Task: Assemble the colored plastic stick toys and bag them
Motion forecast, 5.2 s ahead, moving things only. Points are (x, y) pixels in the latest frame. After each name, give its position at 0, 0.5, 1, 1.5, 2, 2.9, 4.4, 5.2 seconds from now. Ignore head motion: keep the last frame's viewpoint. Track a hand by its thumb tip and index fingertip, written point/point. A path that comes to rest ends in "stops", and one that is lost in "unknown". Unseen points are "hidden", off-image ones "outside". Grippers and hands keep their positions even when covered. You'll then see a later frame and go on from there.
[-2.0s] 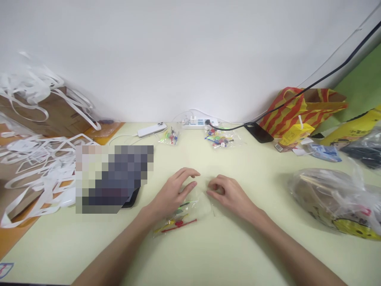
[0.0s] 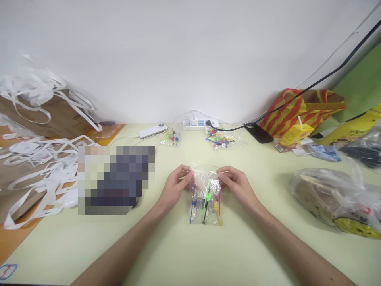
clear bag of colored stick toys: (205, 197) (205, 198) (205, 200) (207, 197) (205, 206) (207, 215) (205, 213) (205, 186)
left hand: (195, 173)/(192, 177) (191, 172)/(195, 173) (195, 173)/(190, 169) (196, 176)/(190, 170) (200, 179)/(197, 170) (206, 192)/(205, 181) (199, 190)/(197, 180) (190, 172)/(188, 160)
right hand: (218, 174)/(216, 176) (222, 175)/(216, 176) (223, 179)/(213, 180) (222, 174)/(220, 177) (213, 181)/(218, 177) (208, 191)/(205, 193) (216, 193)/(212, 192) (220, 174)/(218, 173)

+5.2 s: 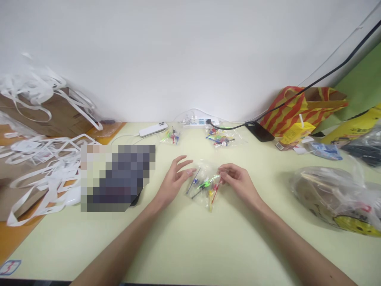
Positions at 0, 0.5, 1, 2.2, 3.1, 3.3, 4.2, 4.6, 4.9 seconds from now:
clear bag of colored stick toys: (205, 184) (198, 165) (182, 146) (179, 139) stops
clear plastic bag: (226, 140) (226, 140) (226, 140) (225, 140) (211, 168) (214, 172) (216, 190) (219, 192) (213, 184)
bunch of colored plastic toy parts: (221, 140) (221, 140) (221, 140) (219, 140) (206, 165) (207, 170) (217, 189) (218, 189) (209, 181)
blue plastic arrow stick: hidden hidden hidden hidden hidden hidden (203, 187) (205, 189) (197, 178)
left hand: (191, 170)/(188, 158) (193, 180)/(203, 176) (186, 165)/(190, 154) (186, 157)/(186, 150) (196, 174)/(202, 168) (194, 170)/(198, 170) (196, 172)/(193, 171) (202, 185)/(197, 186) (194, 169)/(191, 173)
right hand: (220, 173)/(218, 171) (220, 176)/(219, 163) (220, 177)/(216, 167) (230, 159)/(228, 151) (230, 169)/(224, 169) (237, 163)/(232, 165) (232, 170)/(227, 170) stops

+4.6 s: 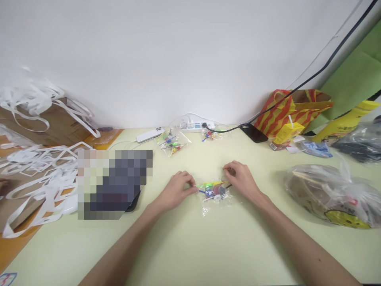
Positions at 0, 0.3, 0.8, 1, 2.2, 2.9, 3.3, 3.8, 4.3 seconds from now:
clear plastic bag: (215, 194) (210, 186) (201, 182) (200, 180) (158, 195) (184, 195) (185, 188) (185, 177) (184, 168)
bunch of colored plastic toy parts: (214, 191) (206, 183) (200, 181) (203, 181) (208, 180) (216, 181) (221, 182) (224, 179) (224, 180)
blue plastic arrow stick: (203, 191) (195, 181) (196, 182) (195, 180) (194, 189) (194, 189) (214, 190) stops
small blue plastic connector: hidden hidden hidden hidden (198, 188) (198, 188) (218, 188) stops
left hand: (199, 188)/(195, 189) (191, 172)/(188, 176) (195, 164)/(191, 167) (193, 160)/(188, 162) (146, 170)/(141, 173) (181, 185)/(185, 171) (200, 189)/(198, 172) (194, 175)/(191, 162) (199, 176)/(200, 161)
right hand: (228, 172)/(223, 173) (227, 171)/(223, 173) (228, 165)/(226, 169) (228, 166)/(226, 169) (203, 195)/(198, 188) (213, 181)/(207, 175) (218, 181)/(213, 175) (223, 175)/(221, 172) (222, 171)/(214, 164)

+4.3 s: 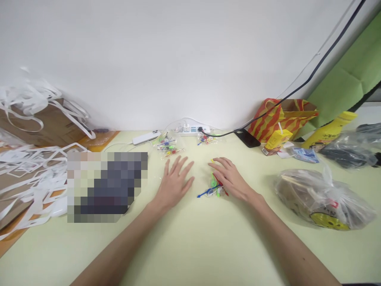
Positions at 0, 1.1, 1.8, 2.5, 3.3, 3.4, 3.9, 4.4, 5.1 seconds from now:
bunch of colored plastic toy parts: (217, 183) (226, 179) stops
blue plastic arrow stick: (206, 192) (221, 182) (218, 183) stops
small blue plastic connector: (210, 191) (225, 180) hidden hidden hidden hidden hidden hidden hidden
left hand: (193, 179)/(194, 164) (187, 182)/(190, 173) (185, 179)/(188, 168) unknown
right hand: (215, 174)/(208, 167) (225, 187)/(221, 184) (220, 185)/(222, 187) stops

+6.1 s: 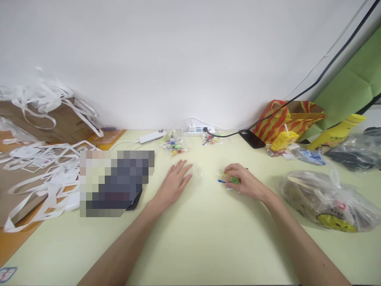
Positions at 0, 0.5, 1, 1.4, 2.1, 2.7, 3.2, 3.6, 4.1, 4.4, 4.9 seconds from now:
clear plastic bag: (188, 173) (188, 173) (188, 173) (188, 173) (188, 173) (188, 173) (188, 173) (190, 172) (189, 166) (188, 162) (188, 162)
blue plastic arrow stick: (224, 182) (224, 182) (224, 182) (224, 182) (224, 182) (224, 182) (225, 182) (228, 174) (227, 174) (206, 181) (207, 181)
small blue plastic connector: hidden hidden hidden hidden hidden hidden hidden hidden (227, 174) (207, 185) (205, 186)
left hand: (191, 176)/(194, 166) (191, 176)/(194, 166) (191, 176)/(194, 167) (191, 176)/(194, 167) (191, 175)/(194, 167) (190, 176)/(194, 167) (191, 175)/(194, 167) (195, 182)/(198, 175) (193, 176)/(196, 165) (209, 193)/(210, 181) (208, 192)/(213, 182)
right hand: (226, 184)/(228, 187) (226, 184)/(228, 186) (226, 185)/(227, 186) (226, 185)/(228, 187) (226, 184)/(228, 187) (226, 185)/(227, 187) (226, 184)/(228, 186) (227, 174)/(229, 176) (226, 170)/(227, 173) (210, 185)/(211, 186) (208, 185)/(210, 185)

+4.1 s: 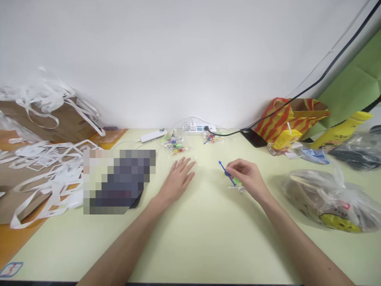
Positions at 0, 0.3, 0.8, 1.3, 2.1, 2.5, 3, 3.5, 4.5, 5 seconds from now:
blue plastic arrow stick: (227, 173) (207, 180) (208, 180) (207, 183) (210, 187) (209, 187) (209, 184) (210, 186) (209, 185) (203, 193)
small blue plastic connector: (227, 173) (208, 184) (206, 185) (204, 185) (207, 189) (207, 187) (208, 184) (207, 184) (199, 187) (198, 186)
left hand: (194, 175)/(197, 164) (209, 192)/(211, 180) (209, 191)/(214, 181) (204, 187)/(207, 183) (205, 192)/(213, 185) (206, 193)/(209, 184) (209, 189)/(199, 182) (208, 190)/(208, 182) (202, 191)/(204, 187) (196, 181)/(200, 175)
right hand: (227, 169)/(227, 172) (211, 184)/(212, 185) (208, 184)/(211, 184) (208, 186)/(203, 187) (208, 191)/(212, 198) (209, 189)/(212, 196) (210, 185)/(210, 192) (209, 187)/(211, 194) (207, 187)/(212, 192) (211, 180)/(216, 189)

